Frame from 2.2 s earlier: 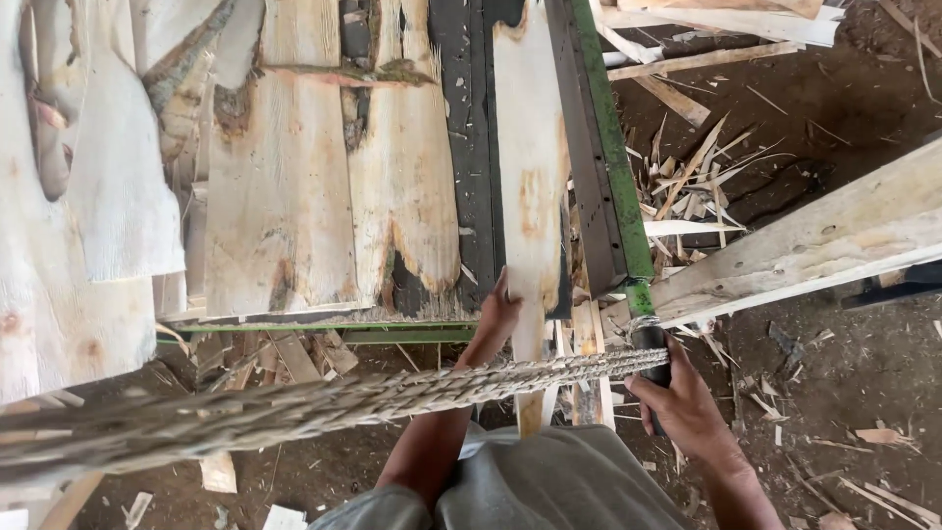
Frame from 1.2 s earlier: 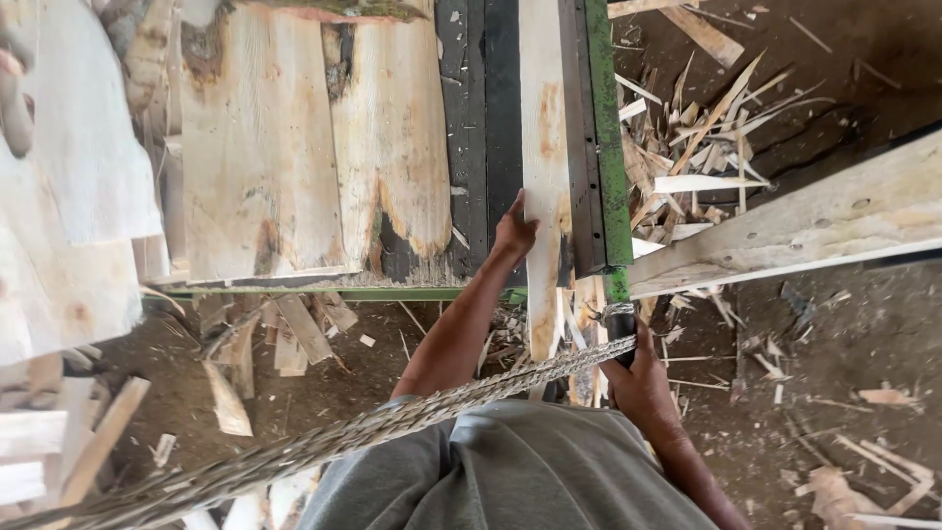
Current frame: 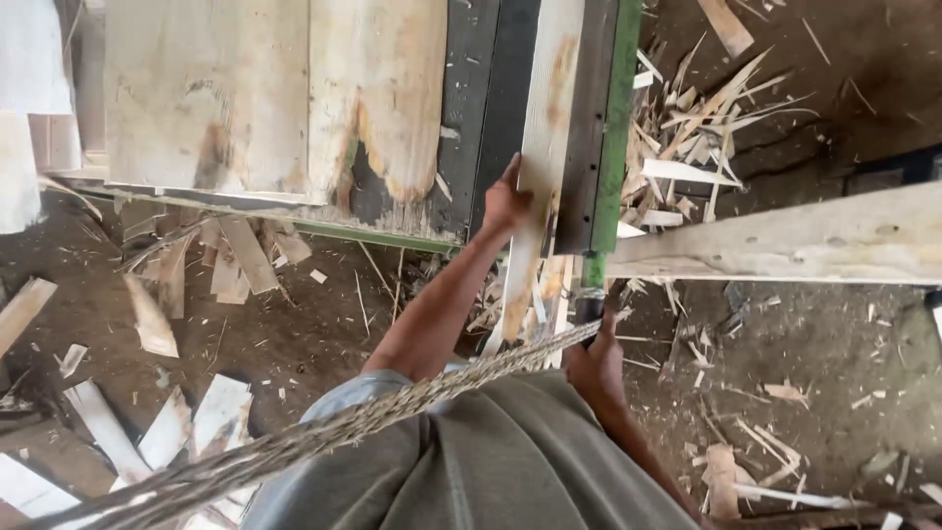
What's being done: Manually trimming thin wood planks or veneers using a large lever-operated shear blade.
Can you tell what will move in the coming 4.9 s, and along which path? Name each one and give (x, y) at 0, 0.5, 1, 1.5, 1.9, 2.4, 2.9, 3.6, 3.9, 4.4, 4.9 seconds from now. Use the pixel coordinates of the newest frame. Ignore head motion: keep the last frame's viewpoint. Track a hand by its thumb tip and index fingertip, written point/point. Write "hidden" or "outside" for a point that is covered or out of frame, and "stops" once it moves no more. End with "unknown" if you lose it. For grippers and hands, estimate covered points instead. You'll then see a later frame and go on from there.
green shear blade lever with black handle: (609, 140) (583, 118) (603, 129) (613, 116) (612, 130) (616, 138) (614, 144) (598, 141) (612, 135) (623, 141) (617, 152)
long pale veneer strip with orange stain: (549, 110) (535, 91) (537, 99) (487, 143) (370, 147) (320, 156) (257, 101) (264, 105) (367, 72) (416, 157) (424, 132)
braided rope: (339, 430) (364, 425) (407, 412) (442, 405) (466, 409) (516, 415) (519, 424) (411, 401) (425, 416) (425, 425) (474, 422)
left hand: (520, 188)/(509, 145) (522, 182)/(507, 142) (531, 154)/(522, 145) (467, 174)/(454, 156) (333, 149)/(351, 144) (398, 140)/(413, 149) (400, 130)/(385, 120) (403, 139)/(389, 125) (403, 173)/(399, 150) (346, 209)/(349, 202) (345, 119)/(344, 118)
right hand: (569, 332)/(583, 304) (562, 320)/(583, 299) (585, 341)/(603, 308) (589, 344)/(611, 313) (597, 349)/(614, 318) (582, 342)/(614, 316) (589, 348)/(616, 320) (569, 331)/(592, 308) (589, 351)/(610, 314) (596, 355)/(621, 323) (597, 348)/(615, 317)

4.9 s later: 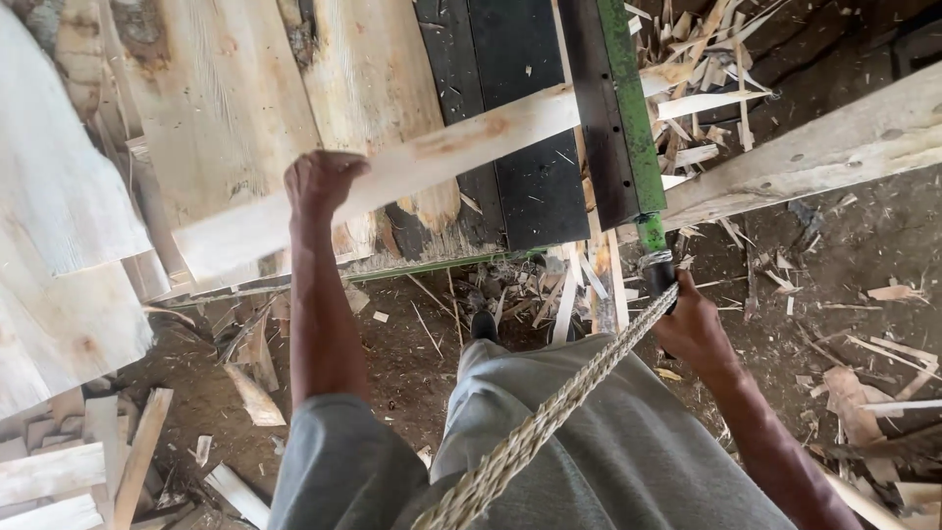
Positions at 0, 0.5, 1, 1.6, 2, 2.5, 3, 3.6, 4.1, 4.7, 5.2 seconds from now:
green shear blade lever with black handle: (621, 115) (618, 129) (622, 122) (582, 95) stops
long pale veneer strip with orange stain: (434, 155) (451, 144) (417, 163) (311, 202) (140, 368) hidden hidden hidden hidden hidden hidden
tapered pale veneer strip with brown edge: hidden hidden hidden hidden hidden hidden hidden (508, 95) (514, 61) (519, 31) (570, 15)
braided rope: (559, 409) (567, 411) (516, 434) (317, 347) stops
left hand: (362, 165)/(360, 164) (379, 145)/(377, 142) (405, 222)/(403, 211) (422, 314)/(412, 300) (329, 366)/(309, 362) (393, 252)/(370, 232) (535, 216)/(527, 195) (491, 162)/(488, 137) (479, 171)/(488, 130) (503, 156)/(491, 130) (506, 159)/(491, 132)
right hand: (659, 308)/(667, 273) (644, 331)/(661, 282) (629, 311)/(647, 286) (568, 253)/(545, 261) (473, 251)/(468, 256) (441, 275)/(444, 274) (561, 264)/(564, 259) (539, 251)/(548, 238) (517, 191)/(522, 192) (527, 168)/(521, 168) (597, 208)/(601, 191)

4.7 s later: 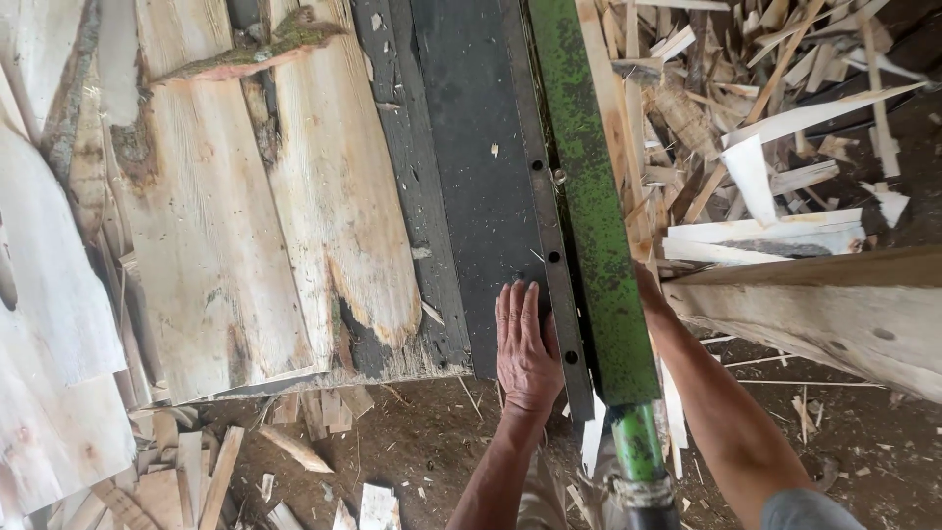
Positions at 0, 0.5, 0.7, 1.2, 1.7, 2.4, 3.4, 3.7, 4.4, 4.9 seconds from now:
green shear blade lever with black handle: (586, 199) (586, 199) (586, 199) (586, 199) (586, 199) (586, 199) (638, 213) (631, 212) (627, 226) (626, 246)
tapered pale veneer strip with brown edge: (603, 81) (665, 93) (728, 33) (664, 113) (411, 320) (416, 174) (558, 183) (566, 181) (569, 211) (565, 229)
narrow veneer offcut with dark end: hidden hidden hidden (717, 437) (689, 273) outside hidden hidden hidden hidden
left hand: (548, 314)/(530, 282) (548, 326)/(526, 295) (555, 323)/(529, 274) (616, 225)/(583, 88) (425, 423)/(508, 256) (391, 199)/(403, 168) (560, 251)/(528, 202) (564, 236)/(537, 190) (557, 261)/(536, 212) (544, 272)/(528, 224)
right hand: (609, 262)/(603, 256) (699, 364)/(709, 335) (749, 448)/(768, 411) outside/(786, 518) outside (854, 460)/(830, 442) outside/(698, 509) outside/(694, 487) (657, 519)/(696, 466) (653, 521)/(693, 467)

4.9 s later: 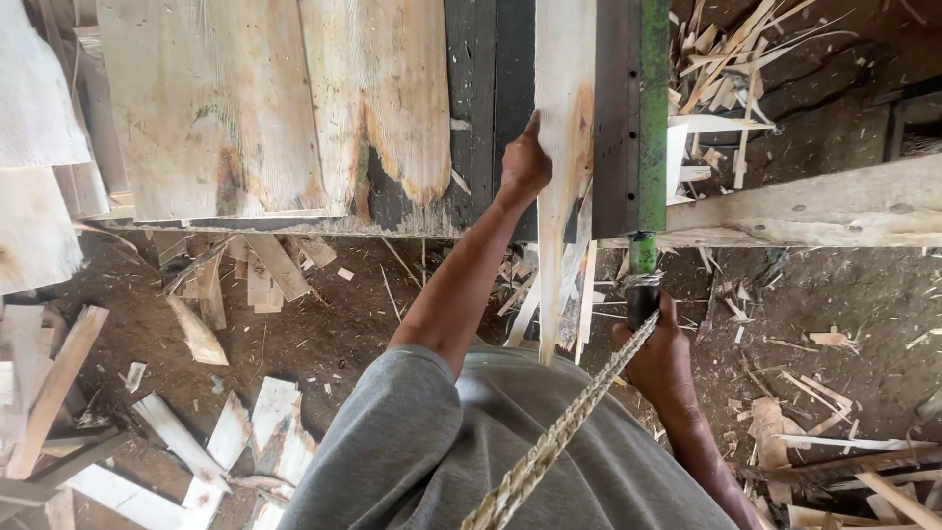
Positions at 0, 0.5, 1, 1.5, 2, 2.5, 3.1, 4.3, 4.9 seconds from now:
green shear blade lever with black handle: (642, 118) (636, 118) (642, 121) (656, 127) (632, 109) (643, 112) (699, 101) (699, 101) (689, 124)
tapered pale veneer strip with brown edge: (565, 118) (566, 115) (570, 112) (569, 107) (566, 107) (549, 114) (527, 72) (278, 102) (341, 138)
braided rope: (567, 424) (532, 424) (545, 418) (617, 423) (527, 405) (518, 411) (498, 420) (498, 420) (572, 434)
left hand: (535, 155)/(532, 108) (536, 147)/(536, 100) (538, 138)/(540, 93) (540, 139)/(535, 91) (553, 142)/(533, 92) (535, 149)/(528, 127) (500, 142)/(481, 106) (330, 109)/(299, 91) (331, 139)/(340, 149)
right hand: (622, 329)/(653, 291) (615, 324)/(645, 289) (617, 328)/(648, 298) (646, 333)/(665, 315) (608, 318)/(631, 296) (617, 324)/(637, 305) (786, 347)/(781, 323) (805, 208)/(795, 192) (664, 331)/(659, 317)

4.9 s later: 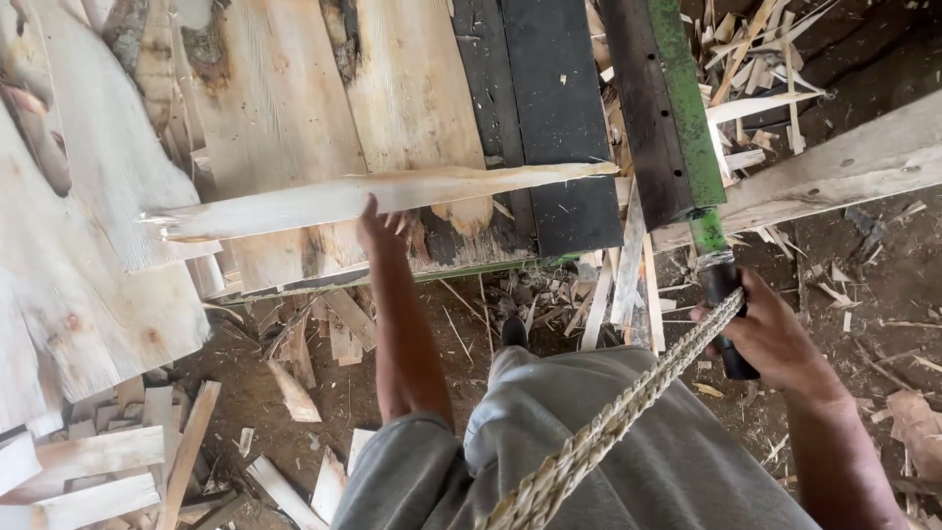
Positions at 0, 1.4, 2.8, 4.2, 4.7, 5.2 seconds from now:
green shear blade lever with black handle: (670, 110) (634, 136) (669, 104) (638, 108) hidden hidden
tapered pale veneer strip with brown edge: (375, 194) (502, 162) (515, 117) (345, 424) outside outside
braided rope: (618, 417) (519, 418) (688, 397) hidden hidden hidden
left hand: (367, 197)/(376, 204) (539, 172)/(534, 175) (445, 153)/(451, 146) (487, 328)/(470, 309) (240, 519)/(266, 483) (141, 484)/(167, 453)
right hand: (700, 309)/(689, 295) (651, 305)/(671, 275) (705, 293)/(706, 273) (543, 353)/(536, 335) (276, 488)/(290, 471) (189, 467)/(193, 427)

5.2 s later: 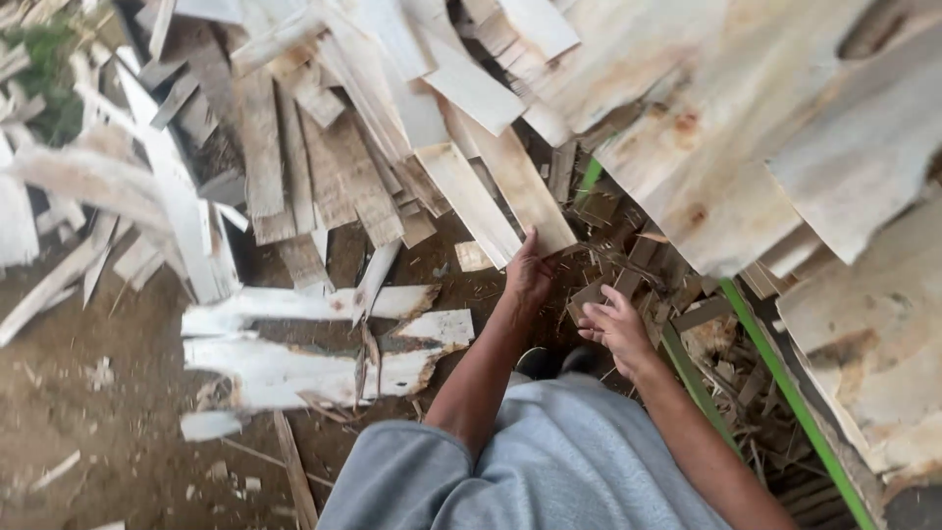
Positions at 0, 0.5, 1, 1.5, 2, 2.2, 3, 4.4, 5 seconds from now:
long pale veneer strip with orange stain: (537, 22) (537, 22) (485, 15) (529, 50) (455, 62) (455, 62) (411, 37) hidden hidden
tapered pale veneer strip with brown edge: (518, 177) (454, 66) (339, 18) (339, 18) (339, 18) (339, 18) (339, 4) hidden hidden
bunch of trimmed veneer strips: (368, 125) (368, 125) (368, 125) (428, 178) (441, 169) (446, 162) (418, 145) hidden hidden
left hand: (530, 228)/(538, 231) (526, 207)/(534, 206) (529, 270)/(531, 272) (574, 307)/(584, 313) (568, 332)/(571, 360) (555, 303)/(564, 312) (504, 274)/(518, 287) (721, 394)/(715, 385) (809, 422)/(809, 396)
right hand: (585, 303)/(602, 283) (545, 220)/(543, 215) (546, 128)/(565, 77) (595, 167)/(627, 115) (540, 186)/(581, 150) (561, 195)/(611, 164) (489, 166)/(525, 144) (672, 486)/(676, 489) outside

